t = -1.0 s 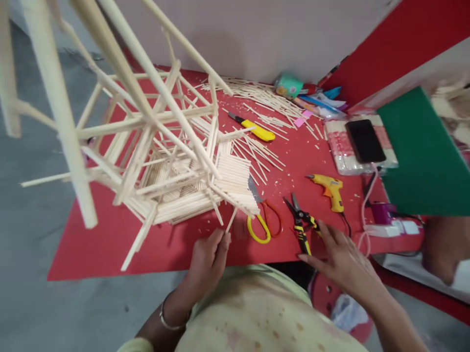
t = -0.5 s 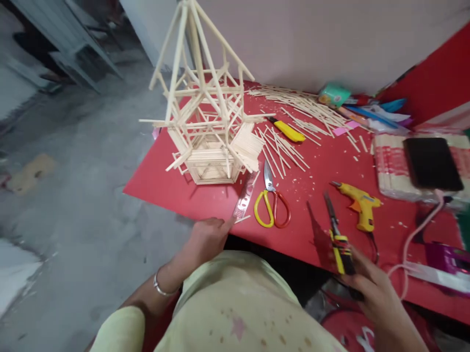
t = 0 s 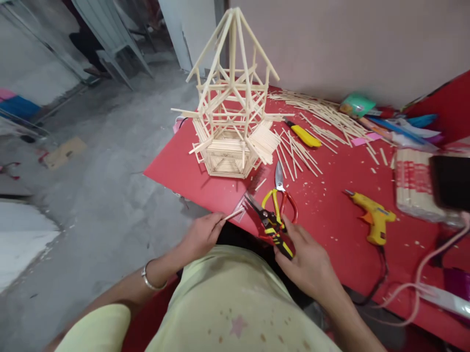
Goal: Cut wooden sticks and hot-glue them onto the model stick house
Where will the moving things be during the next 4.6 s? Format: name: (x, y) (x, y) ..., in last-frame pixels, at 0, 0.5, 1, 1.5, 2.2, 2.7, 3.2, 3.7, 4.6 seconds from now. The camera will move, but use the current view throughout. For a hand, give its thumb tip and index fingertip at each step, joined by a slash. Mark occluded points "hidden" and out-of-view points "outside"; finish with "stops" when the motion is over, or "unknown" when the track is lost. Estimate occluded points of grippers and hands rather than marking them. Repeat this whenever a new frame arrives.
yellow and black cutting snips: (270, 223) (266, 222) (286, 206) (267, 213) (261, 214) (261, 215) (259, 216) (262, 231) (263, 230)
left hand: (223, 224)/(227, 225) (225, 219)/(225, 225) (226, 218)/(228, 225) stops
right hand: (279, 246)/(279, 220) (279, 240)/(279, 215) (290, 224)/(302, 202) (275, 235)/(284, 206) (274, 235)/(276, 206) (273, 235)/(276, 208) (272, 235)/(274, 209) (280, 248)/(273, 221) (281, 248)/(274, 222)

